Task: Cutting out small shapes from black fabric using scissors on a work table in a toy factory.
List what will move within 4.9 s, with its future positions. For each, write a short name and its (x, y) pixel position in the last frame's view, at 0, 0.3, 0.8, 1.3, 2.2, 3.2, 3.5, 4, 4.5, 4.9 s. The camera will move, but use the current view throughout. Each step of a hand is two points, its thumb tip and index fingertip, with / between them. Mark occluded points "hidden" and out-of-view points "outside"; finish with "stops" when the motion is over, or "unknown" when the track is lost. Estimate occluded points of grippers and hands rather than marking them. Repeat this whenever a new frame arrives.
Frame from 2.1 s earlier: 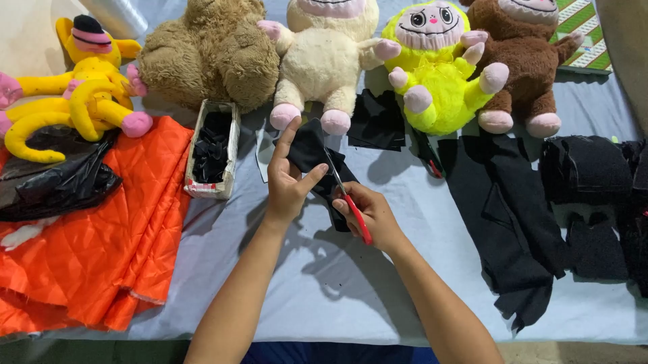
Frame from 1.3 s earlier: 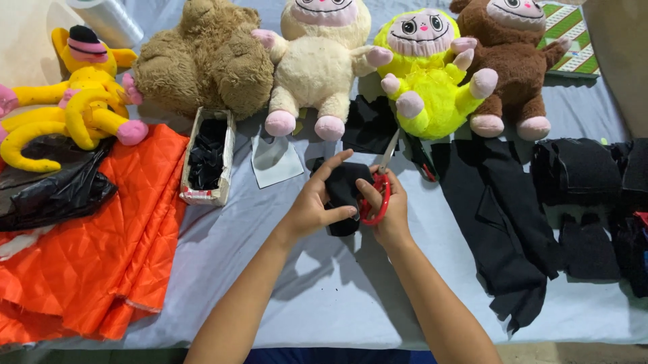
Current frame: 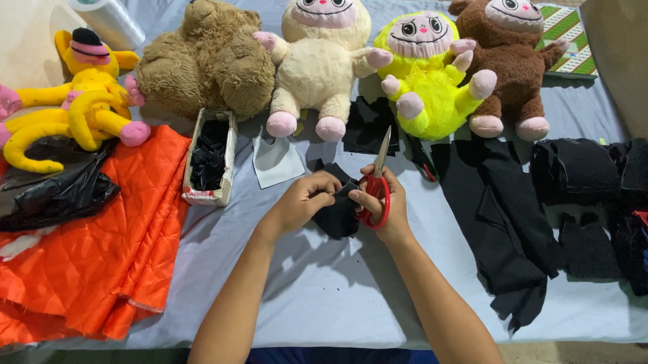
red-handled scissors: (377, 180) (378, 180) (371, 181) (367, 184) (368, 177) (374, 170) (368, 172) (368, 196) (363, 197) (363, 200)
left hand: (334, 197)/(330, 203) (345, 203)/(339, 184) (337, 185)/(337, 158) (325, 175)/(336, 172) (328, 169)/(335, 155) (329, 168)/(339, 160) (337, 173)/(341, 163) (331, 177)/(333, 157) (332, 176)/(333, 152) (337, 182)/(340, 155)
right hand: (348, 191)/(361, 172) (350, 191)/(362, 173) (348, 193)/(355, 174) (347, 200)/(353, 179) (348, 192)/(356, 172) (354, 184)/(356, 163) (351, 192)/(353, 170) (357, 211)/(361, 183) (361, 209)/(360, 185) (354, 210)/(359, 187)

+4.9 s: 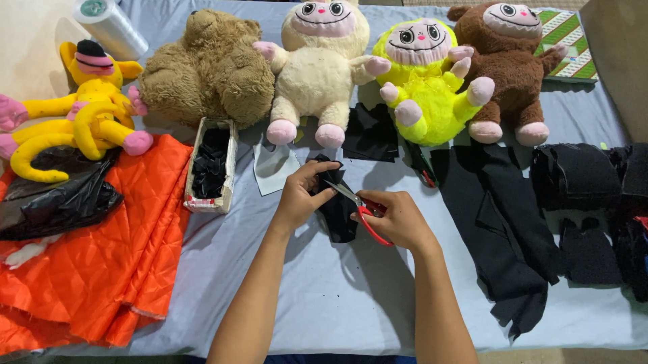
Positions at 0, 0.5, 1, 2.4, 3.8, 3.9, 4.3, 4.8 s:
red-handled scissors: (361, 207) (364, 208) (361, 210) (358, 207) (352, 204) (352, 204) (357, 205) (367, 189)
left hand: (336, 189)/(339, 163) (338, 193)/(339, 166) (340, 198)/(342, 166) (340, 197)/(337, 164) (340, 196)/(332, 157) (338, 194)/(331, 157) (336, 195)/(327, 155) (333, 196)/(325, 151)
right hand: (353, 217)/(358, 194) (350, 219)/(353, 199) (349, 222)/(352, 200) (347, 218)/(347, 201) (345, 213)/(343, 203) (344, 214)/(342, 203) (346, 215)/(344, 205) (352, 194)/(356, 178)

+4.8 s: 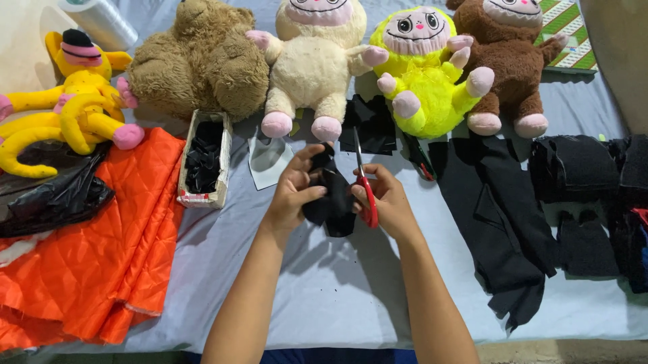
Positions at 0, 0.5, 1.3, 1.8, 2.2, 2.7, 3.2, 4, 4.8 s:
black fabric strip: (332, 198) (334, 201) (326, 199) (329, 209) (316, 196) (322, 197) (323, 194) (324, 194) (335, 213)
black fabric cutout: hidden hidden hidden (331, 192) (341, 191) (353, 181) (366, 112) (368, 120) (367, 125)
left hand: (330, 191)/(321, 145) (334, 186)/(334, 161) (321, 173)/(315, 151) (304, 158)/(301, 145) (256, 146)/(257, 159) (293, 155)/(292, 145) (291, 153)/(289, 144) (292, 152)/(292, 143) (314, 180)/(325, 162)
right hand: (349, 188)/(354, 173) (355, 186)/(370, 166) (349, 197)/(344, 190) (350, 183)/(350, 185) (364, 178)/(365, 179) (367, 160)/(364, 162) (373, 114)/(374, 110) (379, 114)/(396, 107) (329, 198)/(326, 193)

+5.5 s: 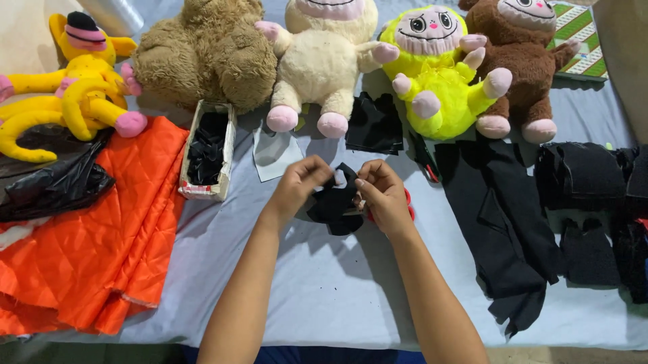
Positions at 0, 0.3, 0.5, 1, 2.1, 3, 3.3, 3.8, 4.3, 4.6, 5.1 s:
red-handled scissors: (373, 209) (373, 209) (373, 209) (374, 205) (342, 209) (341, 198) (346, 195) (347, 194) (369, 173) (344, 200) (336, 202)
black fabric strip: (335, 204) (334, 203) (325, 199) (318, 206) (338, 177) stops
small black fabric scrap: hidden hidden hidden hidden (295, 177) (317, 181) (315, 177) (315, 175) (296, 179) (290, 159) (318, 175)
left hand: (330, 168)/(332, 177) (306, 152)/(306, 156) (313, 158)/(307, 148) (305, 155)/(309, 146) (297, 161)/(291, 139) (320, 182)/(325, 147) (318, 173)/(324, 158) (314, 170)/(319, 162) (288, 152)/(300, 140) (274, 147)/(287, 138) (302, 159)/(315, 165)
right hand: (356, 182)/(361, 175) (341, 193)/(347, 175) (364, 197)/(364, 187) (391, 213)/(381, 189) (352, 204)/(325, 210) (349, 201)/(329, 189) (352, 199)/(332, 185) (347, 203)/(335, 184) (366, 177)/(358, 162) (352, 199)/(324, 199) (351, 189)/(330, 214)

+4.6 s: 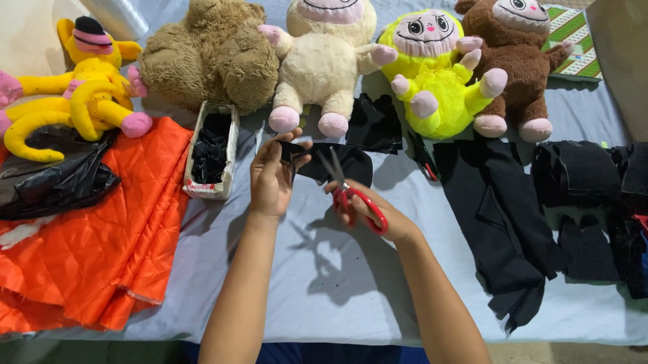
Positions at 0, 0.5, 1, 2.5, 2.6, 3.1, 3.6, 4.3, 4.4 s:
red-handled scissors: (346, 192) (340, 192) (355, 180) (359, 187) (359, 188) (362, 184) (373, 177) (378, 178) (381, 172)
small black fabric scrap: (293, 156) (320, 171) (329, 161) (331, 173) (330, 174) (332, 171) (245, 137) hidden hidden
left hand: (278, 144)/(290, 136) (305, 155)/(318, 161) (325, 160)/(325, 146) (329, 167)/(332, 159) (330, 169)/(333, 158) (328, 167)/(329, 156) (236, 139)/(243, 132) (344, 181)/(343, 180) (343, 176)/(340, 178)
right hand: (354, 194)/(327, 194) (353, 185)/(332, 210) (358, 181)/(335, 180) (352, 180)/(333, 206) (349, 181)/(341, 207) (347, 181)/(341, 204) (368, 165)/(356, 168) (366, 175)/(377, 158) (372, 172)/(380, 155)

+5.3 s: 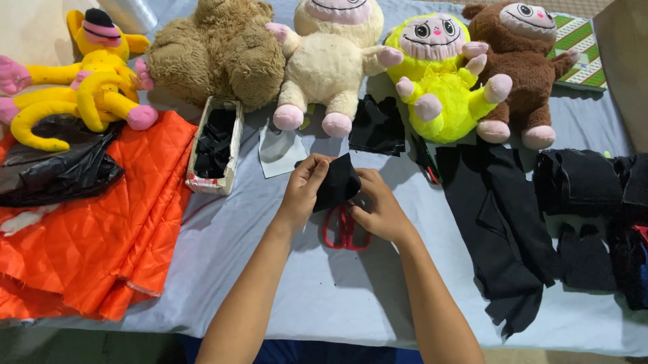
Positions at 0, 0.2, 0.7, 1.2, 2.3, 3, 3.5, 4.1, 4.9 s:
red-handled scissors: (344, 219) (344, 219) (344, 219) (344, 219) (344, 219) (417, 209) (431, 209) stops
black fabric strip: (335, 183) (332, 177) (354, 197) (346, 182) (299, 179) (309, 183) (359, 190) (324, 194) (326, 195)
left hand: (327, 156)/(336, 168) (306, 153)/(318, 159) (334, 172)/(328, 150) (317, 161)/(308, 140) (266, 167)/(286, 152) (285, 161)/(300, 151) (337, 190)/(344, 163) (287, 182)/(288, 187) (283, 155)/(263, 145)
right hand: (352, 210)/(339, 190) (345, 198)/(338, 191) (358, 189)/(352, 172) (370, 183)/(363, 175) (337, 197)/(359, 192) (408, 188)/(416, 169) (393, 166)/(387, 163) (366, 180)/(367, 174) (371, 170)/(374, 166)

